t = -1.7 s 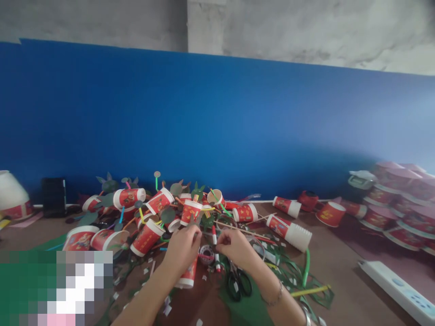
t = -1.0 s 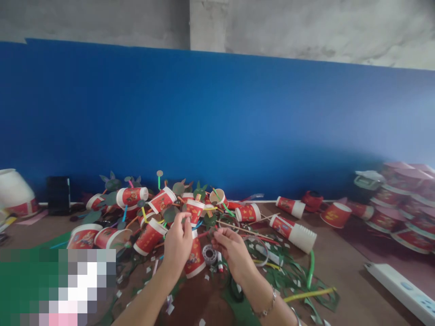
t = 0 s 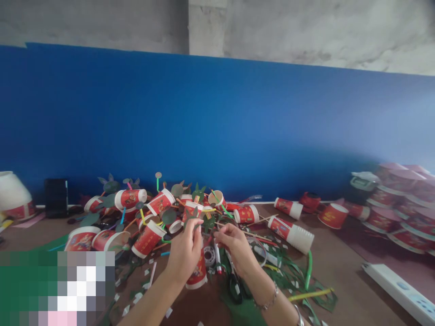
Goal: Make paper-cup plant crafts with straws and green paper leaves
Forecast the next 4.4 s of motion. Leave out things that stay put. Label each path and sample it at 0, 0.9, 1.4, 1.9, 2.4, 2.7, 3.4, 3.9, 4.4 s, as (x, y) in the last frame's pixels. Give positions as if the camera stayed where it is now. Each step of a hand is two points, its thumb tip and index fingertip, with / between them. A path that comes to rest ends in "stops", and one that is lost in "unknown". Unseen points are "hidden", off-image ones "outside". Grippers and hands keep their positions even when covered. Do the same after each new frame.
red paper cup craft with blue and pink straws and green leaves: (197, 269) (201, 273) (200, 274) (198, 265) (200, 268) (199, 273) (198, 277) (199, 283) (205, 276)
left hand: (199, 228)/(202, 223) (206, 237)/(211, 229) (207, 239)/(213, 231) (194, 227)/(198, 220) (192, 223)/(197, 218) (198, 232)/(205, 226) (208, 250)/(209, 245) (209, 257)/(210, 260) (213, 251)/(209, 251)
right hand: (214, 231)/(221, 234) (214, 240)/(217, 229) (211, 238)/(220, 247) (211, 236)/(209, 233) (204, 242)/(208, 246) (203, 248)/(211, 255) (210, 239)/(220, 250) (215, 242)/(222, 253) (215, 239)/(218, 247)

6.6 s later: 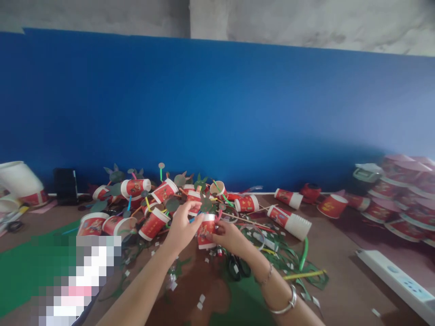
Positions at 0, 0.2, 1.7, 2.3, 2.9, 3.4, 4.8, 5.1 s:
red paper cup craft with blue and pink straws and green leaves: (206, 232) (203, 239) (191, 244) stops
thin white tape roll: (253, 237) hidden (238, 234) (233, 224) (238, 219) (234, 220) (229, 220) (234, 223)
left hand: (200, 214)/(200, 206) (206, 225)/(205, 211) (222, 248)/(226, 251) (226, 233)/(231, 228) (226, 234)/(231, 226) (226, 231)/(229, 224) (209, 211)/(221, 220) (215, 212)/(219, 220)

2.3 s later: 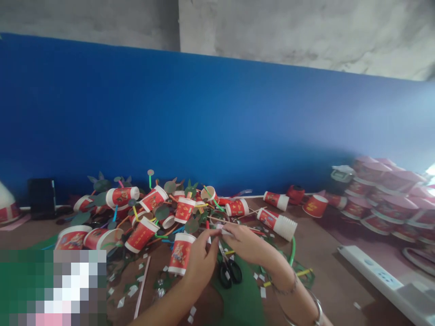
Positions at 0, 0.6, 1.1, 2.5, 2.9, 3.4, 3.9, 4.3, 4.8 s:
thin white tape roll: (223, 228) (227, 223) (225, 224) (220, 225) (225, 228) (233, 233) (241, 239) (241, 239) hidden
left hand: (217, 238)/(222, 232) (217, 239)/(222, 231) (217, 236)/(220, 229) (199, 216)/(211, 225) (205, 217)/(210, 225) (191, 212)/(199, 206) (190, 214)/(203, 209) (193, 214)/(206, 211) (214, 226)/(208, 236)
right hand: (227, 234)/(222, 240) (227, 233)/(220, 234) (224, 234)/(217, 230) (229, 229)/(227, 235) (214, 223)/(218, 227) (214, 230)/(211, 235) (207, 240)/(206, 245) (210, 242)/(210, 239) (211, 231)/(216, 225)

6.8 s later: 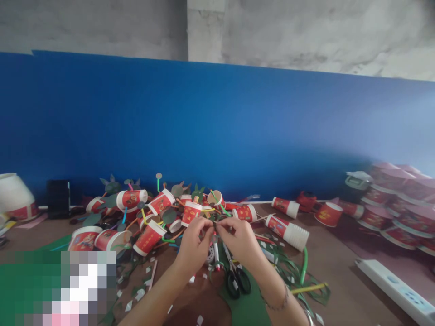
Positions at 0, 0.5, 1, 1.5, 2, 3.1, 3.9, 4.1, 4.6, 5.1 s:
red paper cup craft with blue and pink straws and green leaves: (191, 270) (191, 270) (191, 270) (191, 270) (191, 270) (191, 270) (189, 259) (194, 261) (217, 242) (225, 236)
left hand: (212, 227)/(214, 232) (212, 228)/(214, 233) (211, 227)/(215, 232) (213, 231)/(217, 235) (210, 229)/(214, 231) (210, 223)/(210, 227) (182, 245)/(172, 263) (186, 250)/(180, 264) (205, 251)/(207, 252) (208, 225)/(207, 223)
right hand: (219, 227)/(214, 231) (219, 227)/(216, 236) (219, 226)/(218, 231) (221, 231)/(220, 238) (228, 232)/(228, 241) (215, 225)/(216, 225) (210, 239)/(215, 227) (214, 237)/(217, 223) (230, 215)/(239, 207) (236, 207)/(246, 204)

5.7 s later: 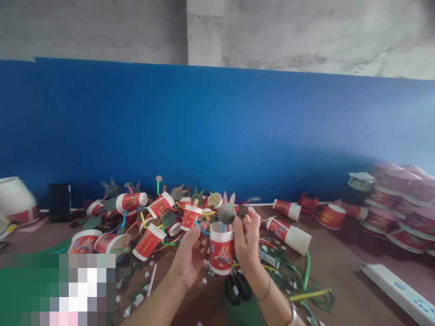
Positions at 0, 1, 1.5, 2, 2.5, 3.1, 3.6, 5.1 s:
red paper cup craft with blue and pink straws and green leaves: (222, 248) (214, 264) (205, 265) (205, 265) (205, 270) (202, 246) (211, 249) (215, 257)
left hand: (200, 226)/(204, 227) (212, 233)/(211, 235) (213, 237)/(214, 236) (214, 239)/(216, 241) (214, 237)/(214, 244) (190, 217)/(190, 225) (199, 219)/(200, 226) (206, 227)/(208, 230)
right hand: (238, 217)/(235, 218) (222, 219)/(220, 223) (220, 227)/(216, 231) (218, 228)/(215, 232) (216, 230)/(215, 236) (231, 223)/(235, 236) (223, 220)/(224, 222) (223, 226)/(221, 230)

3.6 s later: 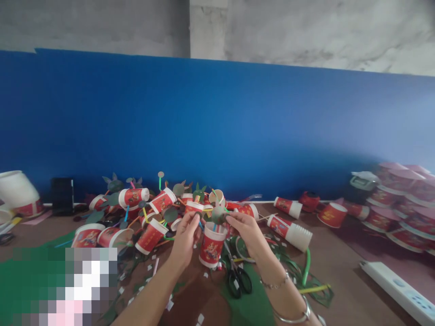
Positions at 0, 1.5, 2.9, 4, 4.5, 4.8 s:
red paper cup craft with blue and pink straws and green leaves: (213, 244) (217, 252) (216, 255) (210, 251) (187, 239) (179, 223)
left hand: (201, 215)/(202, 222) (209, 223)/(210, 226) (208, 222)/(211, 226) (207, 222)/(208, 217) (185, 208)/(186, 206) (175, 197)/(171, 194)
right hand: (226, 216)/(225, 219) (225, 222)/(222, 226) (223, 222)/(219, 225) (219, 226)/(217, 229) (230, 220)/(226, 227) (237, 223)/(234, 230)

